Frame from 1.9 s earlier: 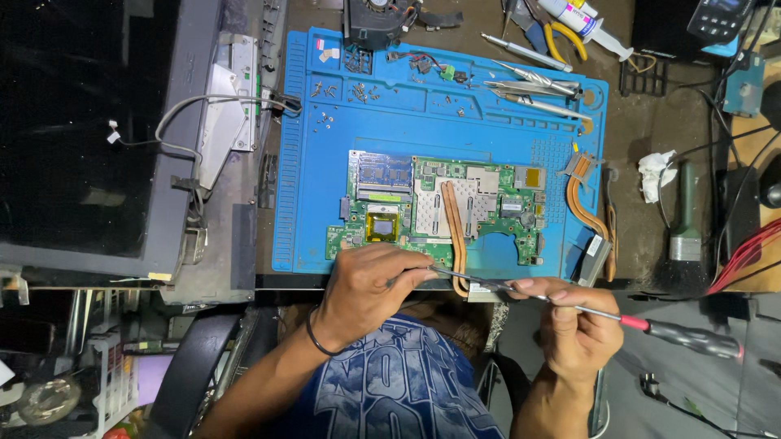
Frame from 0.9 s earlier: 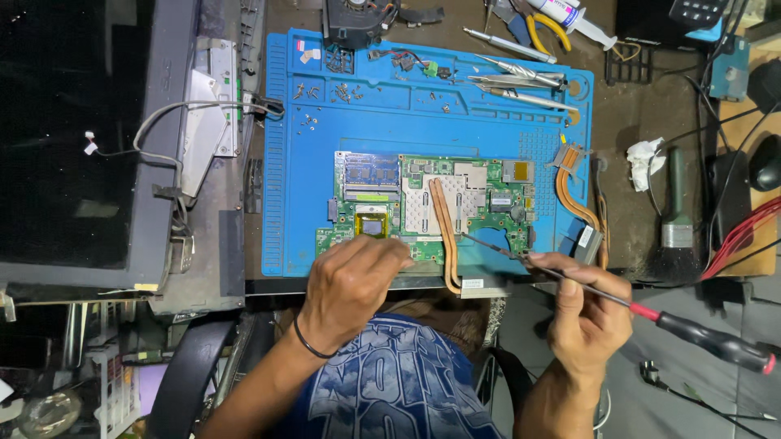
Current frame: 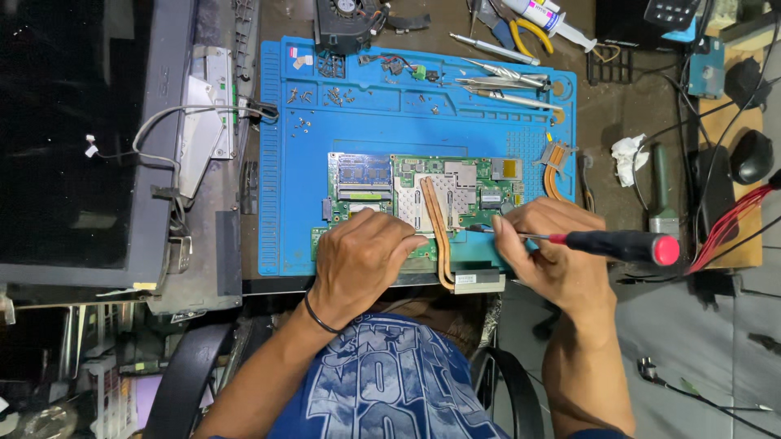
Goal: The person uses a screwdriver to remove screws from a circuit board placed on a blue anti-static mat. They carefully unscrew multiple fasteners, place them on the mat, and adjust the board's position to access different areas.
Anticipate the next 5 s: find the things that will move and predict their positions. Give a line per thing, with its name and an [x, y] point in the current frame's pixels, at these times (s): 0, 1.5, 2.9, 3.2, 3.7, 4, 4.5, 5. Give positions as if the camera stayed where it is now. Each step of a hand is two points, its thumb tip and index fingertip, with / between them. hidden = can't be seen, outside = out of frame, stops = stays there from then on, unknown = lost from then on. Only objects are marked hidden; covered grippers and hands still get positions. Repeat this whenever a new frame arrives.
long screwdriver with red and black handle: [552, 238] [426, 372] hidden [394, 337] [654, 301] [547, 251] [534, 249] [596, 263]
left hand: [422, 237]/[412, 240] [415, 292]/[425, 292] [482, 292]/[472, 298] [476, 231]/[472, 252] [396, 236]/[397, 234] [390, 234]/[400, 233] [405, 228]/[415, 229] [413, 234]/[418, 214]
right hand: [495, 219]/[510, 238] [438, 253]/[429, 238] [415, 316]/[422, 311] [400, 313]/[397, 302] [592, 281]/[579, 266] [492, 243]/[485, 240] [478, 237]/[475, 237] [529, 247]/[519, 244]

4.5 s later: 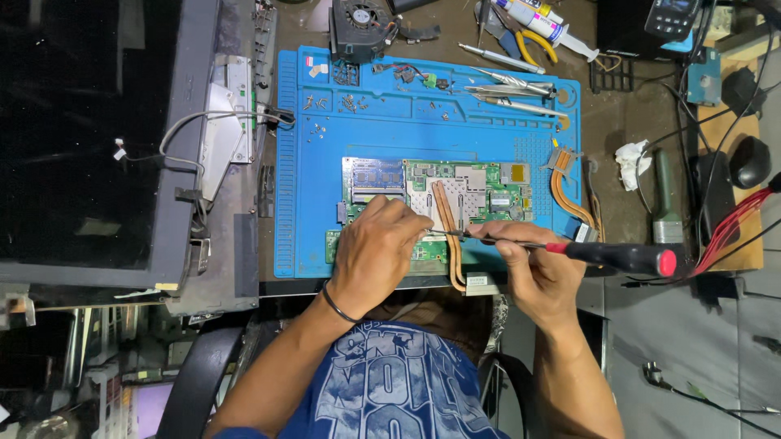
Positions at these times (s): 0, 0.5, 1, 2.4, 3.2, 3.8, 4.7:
long screwdriver with red and black handle: [548, 246] [610, 258] [596, 266] [571, 291] [553, 248] [562, 271] [647, 276]
left hand: [418, 229]/[428, 230] [426, 235]/[431, 215] [431, 238]/[441, 217] [424, 246]/[449, 218] [421, 240]/[421, 230] [430, 236]/[424, 231] [440, 255]/[436, 245]
right hand: [494, 236]/[489, 236] [544, 244]/[534, 242] [538, 253]/[524, 249] [510, 273]/[511, 269] [502, 239]/[503, 233] [505, 255]/[507, 253] [586, 270]/[583, 265]

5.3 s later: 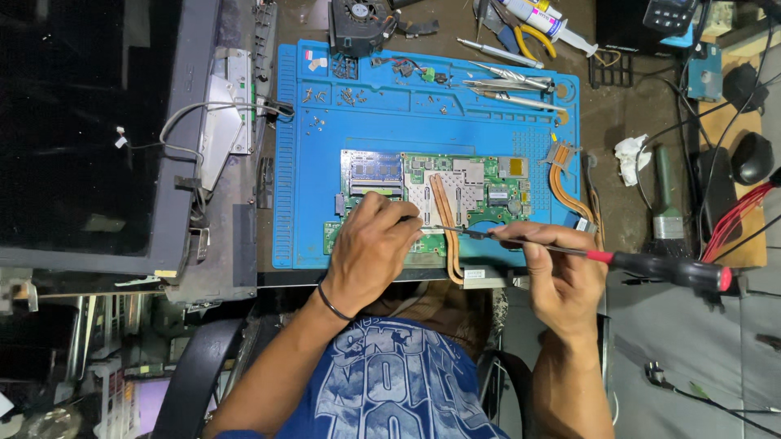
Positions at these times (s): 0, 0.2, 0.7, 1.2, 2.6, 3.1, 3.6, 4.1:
long screwdriver with red and black handle: [587, 254] [572, 247] [535, 240] [496, 211] [517, 234] [505, 236] [494, 237] [546, 218]
left hand: [419, 230]/[418, 225] [417, 229]/[417, 229] [420, 230]/[419, 225] [445, 221]/[447, 220] [462, 247]/[468, 216] [461, 244]/[468, 222] [461, 234]/[460, 230] [485, 226]/[499, 218]
right hand: [525, 241]/[529, 238] [515, 235]/[516, 233] [479, 232]/[483, 230] [469, 225]/[456, 212] [520, 231]/[626, 248] [503, 244]/[595, 242] [508, 276]/[529, 225] [555, 204]/[586, 182]

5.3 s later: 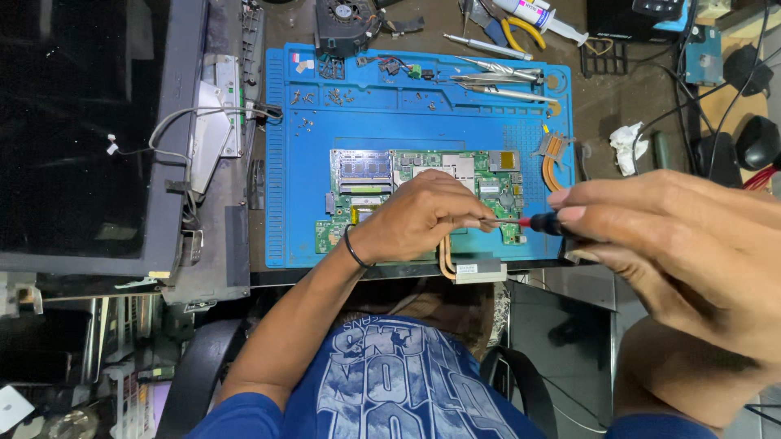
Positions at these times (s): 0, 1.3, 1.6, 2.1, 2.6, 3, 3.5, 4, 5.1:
long screwdriver with red and black handle: [524, 222] [530, 211] [515, 205] [501, 107] [406, 95] [466, 115] [565, 175] [580, 189] [579, 215]
left hand: [482, 223]/[496, 224] [497, 217]/[490, 218] [467, 220]/[467, 193] [312, 197]/[316, 190] [306, 196]/[310, 191] [301, 192]/[302, 178] [374, 194]/[374, 188] [383, 199]/[383, 191] [391, 218]/[389, 214]
right hand: [594, 263]/[566, 215] [551, 231]/[569, 202] [495, 212]/[502, 175] [475, 101]/[495, 98] [381, 91]/[394, 85] [443, 107]/[454, 101] [545, 172]/[555, 169] [558, 186]/[566, 180] [559, 217]/[565, 207]

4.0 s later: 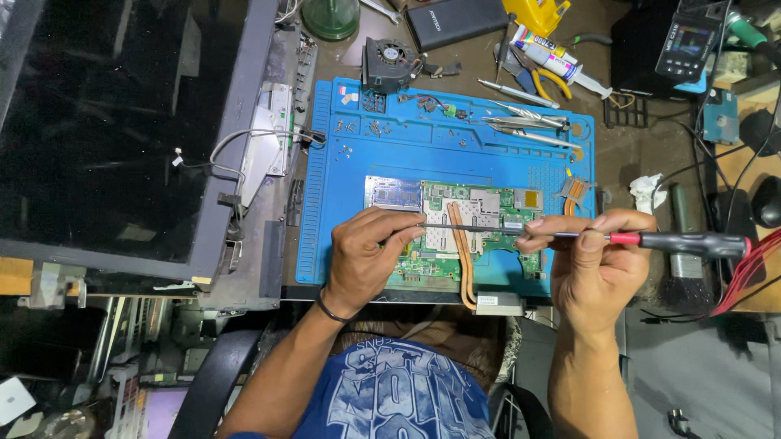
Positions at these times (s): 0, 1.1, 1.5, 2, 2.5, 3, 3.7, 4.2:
long screwdriver with red and black handle: [611, 238] [609, 262] [590, 268] [586, 228] [567, 226] [530, 228] [642, 268] [652, 273]
left hand: [420, 230]/[422, 222] [426, 248]/[425, 245] [423, 255]/[430, 252] [426, 251]/[434, 241] [425, 251]/[431, 240] [432, 222]/[434, 213] [460, 229]/[459, 224] [466, 241]/[458, 233]
right hand: [592, 233]/[598, 228] [590, 262]/[595, 253] [523, 265]/[517, 261] [528, 218]/[522, 222] [516, 216]/[509, 217] [483, 224]/[480, 219] [566, 253]/[554, 249] [581, 262]/[570, 253]

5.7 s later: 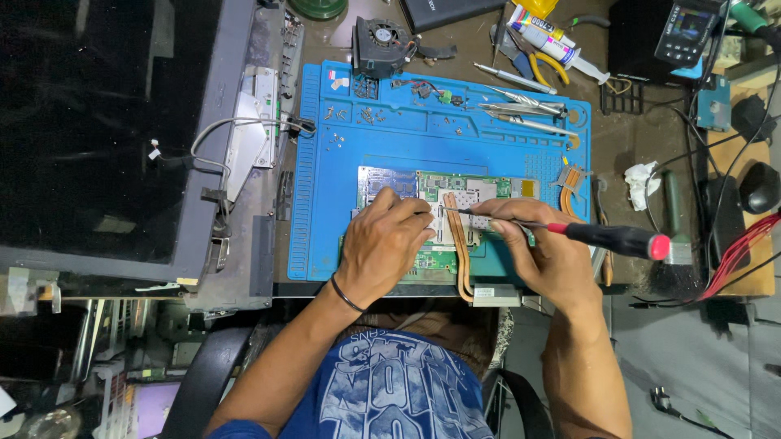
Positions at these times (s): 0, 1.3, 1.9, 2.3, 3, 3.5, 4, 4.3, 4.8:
long screwdriver with red and black handle: [548, 227] [517, 206] [508, 204] [516, 194] [545, 205] [531, 196] [529, 188] [521, 189] [527, 175]
left hand: [430, 228]/[430, 221] [467, 208]/[474, 209] [473, 209]/[475, 205] [481, 211]/[482, 195] [490, 216]/[473, 210] [472, 202]/[488, 211] [482, 210]/[476, 203] [482, 205]/[479, 199] [474, 201]/[484, 191]
right hand: [491, 217]/[495, 217] [486, 210]/[482, 207] [473, 207]/[483, 206] [485, 200]/[492, 194] [509, 221]/[597, 198] [515, 187]/[634, 187] [499, 188]/[610, 188] [534, 206]/[555, 159] [513, 188]/[575, 133]

